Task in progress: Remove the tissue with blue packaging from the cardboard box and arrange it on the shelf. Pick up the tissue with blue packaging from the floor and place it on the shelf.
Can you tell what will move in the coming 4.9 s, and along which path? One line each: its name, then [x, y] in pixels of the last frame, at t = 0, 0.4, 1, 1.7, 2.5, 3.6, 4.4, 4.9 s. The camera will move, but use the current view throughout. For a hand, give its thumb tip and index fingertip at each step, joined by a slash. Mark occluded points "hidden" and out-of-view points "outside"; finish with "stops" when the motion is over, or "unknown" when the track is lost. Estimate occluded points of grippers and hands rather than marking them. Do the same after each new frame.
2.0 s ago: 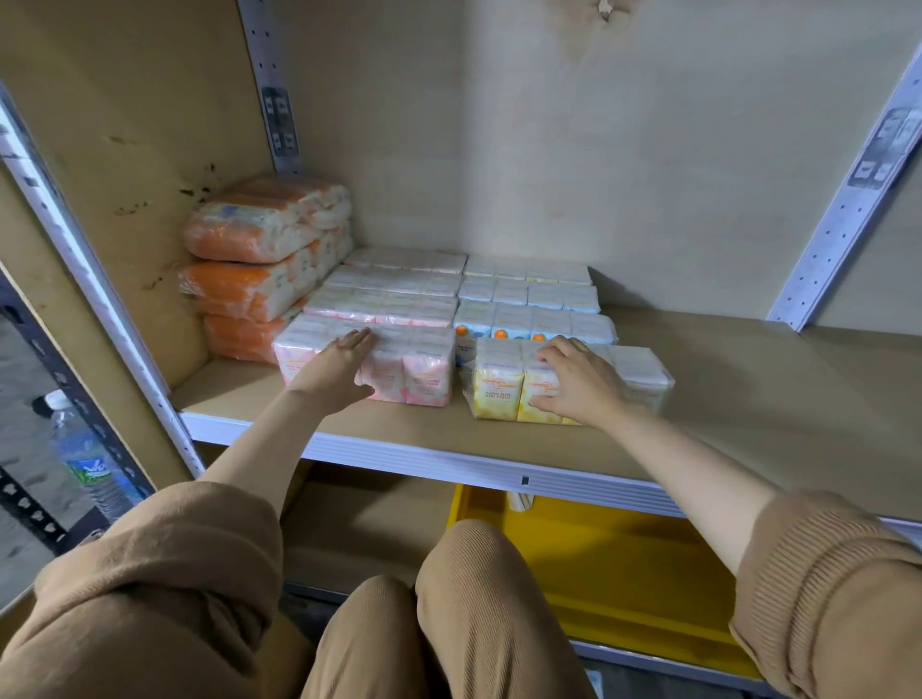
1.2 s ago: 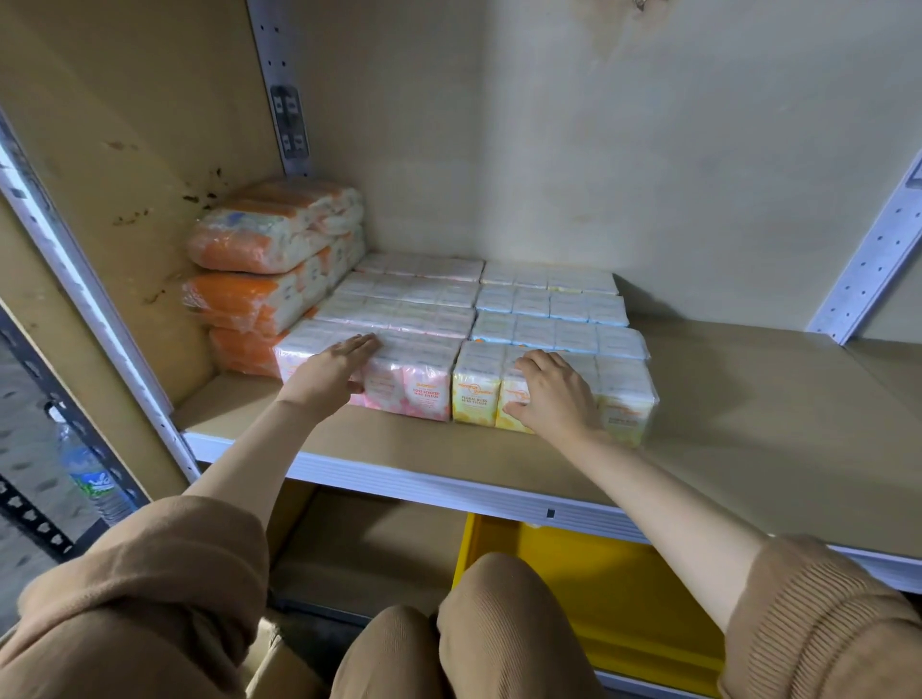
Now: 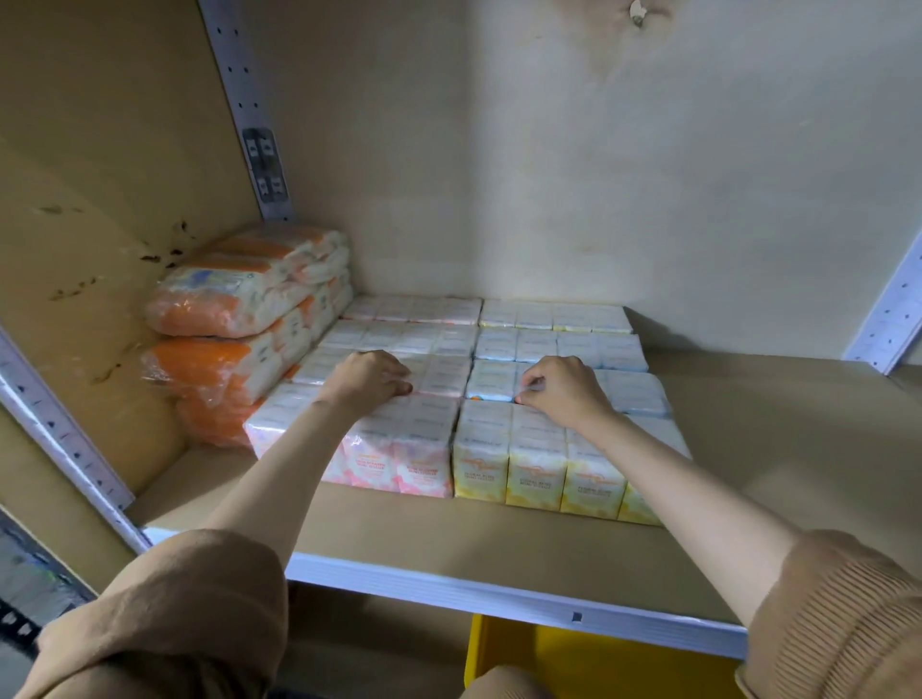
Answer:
left hand: [408, 380]/[404, 368] [405, 392]/[408, 385] [385, 455]/[411, 410] [398, 462]/[413, 426] [467, 522]/[480, 478] outside outside outside
right hand: [519, 389]/[523, 387] [509, 395]/[508, 379] [511, 464]/[498, 422] [514, 468]/[509, 437] [605, 526]/[595, 492] outside outside outside

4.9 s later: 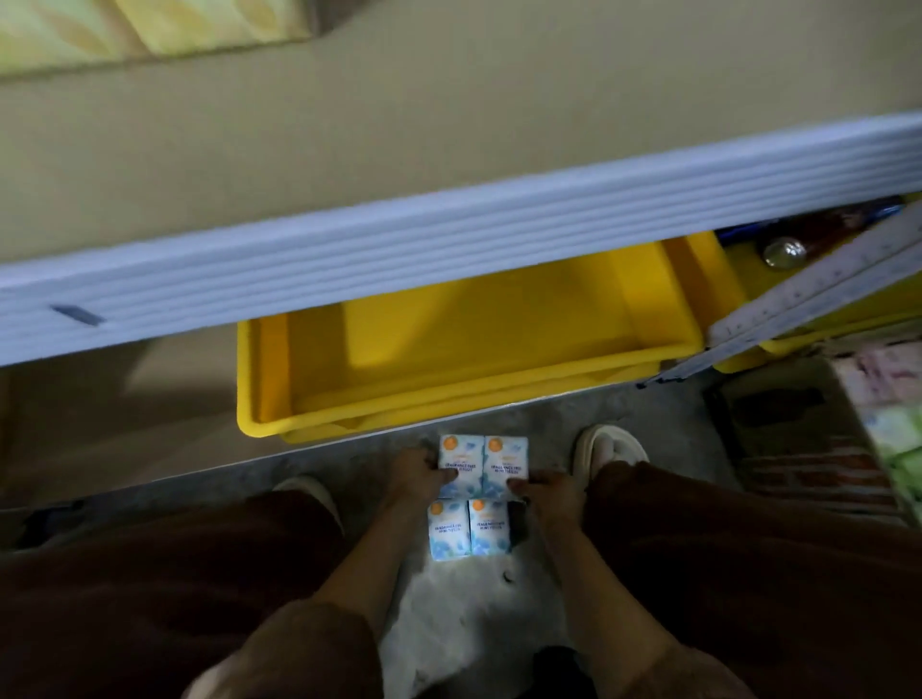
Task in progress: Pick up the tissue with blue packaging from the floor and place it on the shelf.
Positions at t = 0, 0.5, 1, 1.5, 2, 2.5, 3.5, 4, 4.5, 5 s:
blue pocket tissue pack: [461, 466] [503, 436] [526, 225] [472, 37] [460, 8] outside outside stops
blue pocket tissue pack: [506, 467] [575, 432] [903, 176] [685, 4] outside outside outside stops
left hand: [455, 473]/[442, 465] [493, 453]/[473, 433] [471, 270]/[416, 193] outside/[356, 18] [448, 22]/outside outside [497, 380]/[522, 307] [433, 490]/[431, 487] [441, 548]/[425, 544] [453, 532]/[436, 531]
right hand: [510, 491]/[516, 484] [585, 473]/[596, 460] outside outside/[746, 53] [664, 14]/outside outside [602, 364]/[582, 300] [521, 485]/[530, 480] [499, 531]/[508, 526] [506, 530]/[514, 524]

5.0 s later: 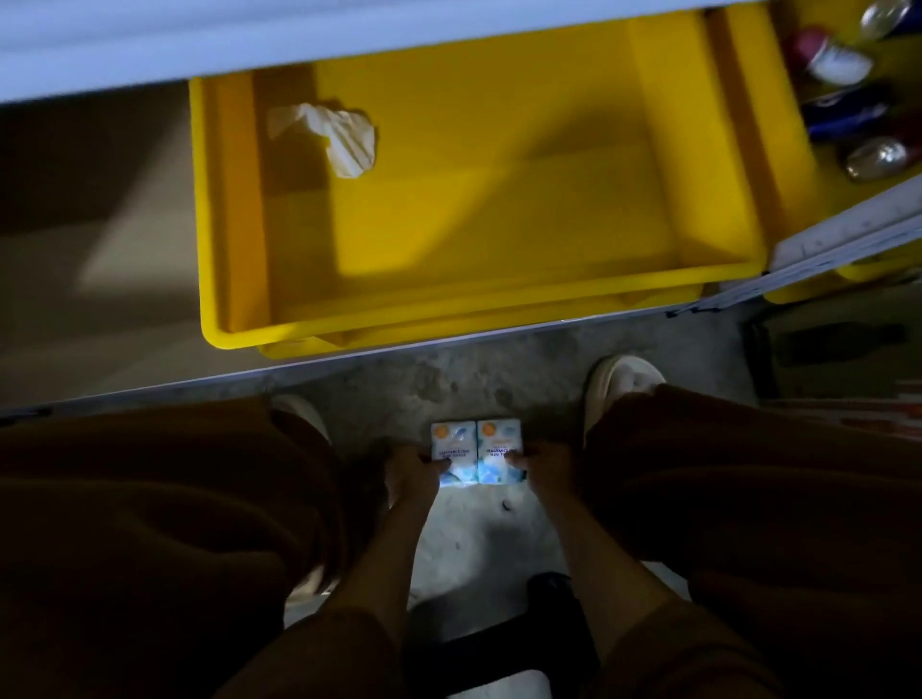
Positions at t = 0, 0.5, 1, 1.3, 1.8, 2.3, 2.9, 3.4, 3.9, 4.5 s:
blue pocket tissue pack: [454, 453] [504, 367] [702, 292] hidden hidden hidden hidden hidden hidden outside
blue pocket tissue pack: [500, 451] [568, 365] [879, 293] hidden hidden hidden hidden hidden outside outside
left hand: [452, 461]/[434, 458] [493, 376]/[473, 364] [620, 311]/[515, 243] unknown
right hand: [508, 461]/[516, 455] [575, 394]/[580, 384] outside/[911, 258] unknown

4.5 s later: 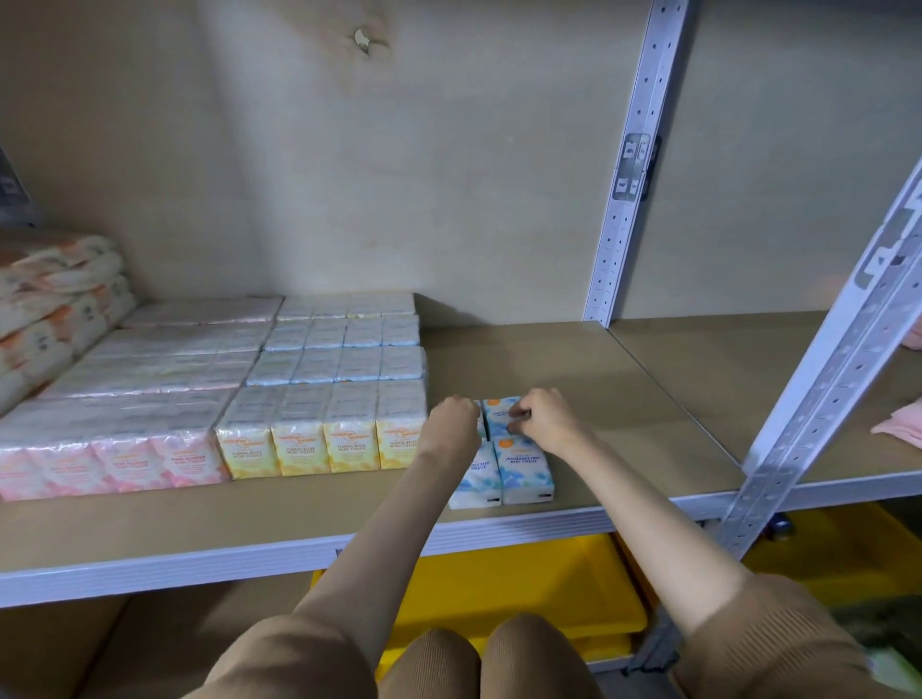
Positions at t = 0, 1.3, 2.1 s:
left hand: [458, 420]/[468, 417] [483, 485]/[473, 450] [474, 436]/[479, 423]
right hand: [509, 422]/[511, 410] [515, 486]/[505, 443] [520, 427]/[513, 414]

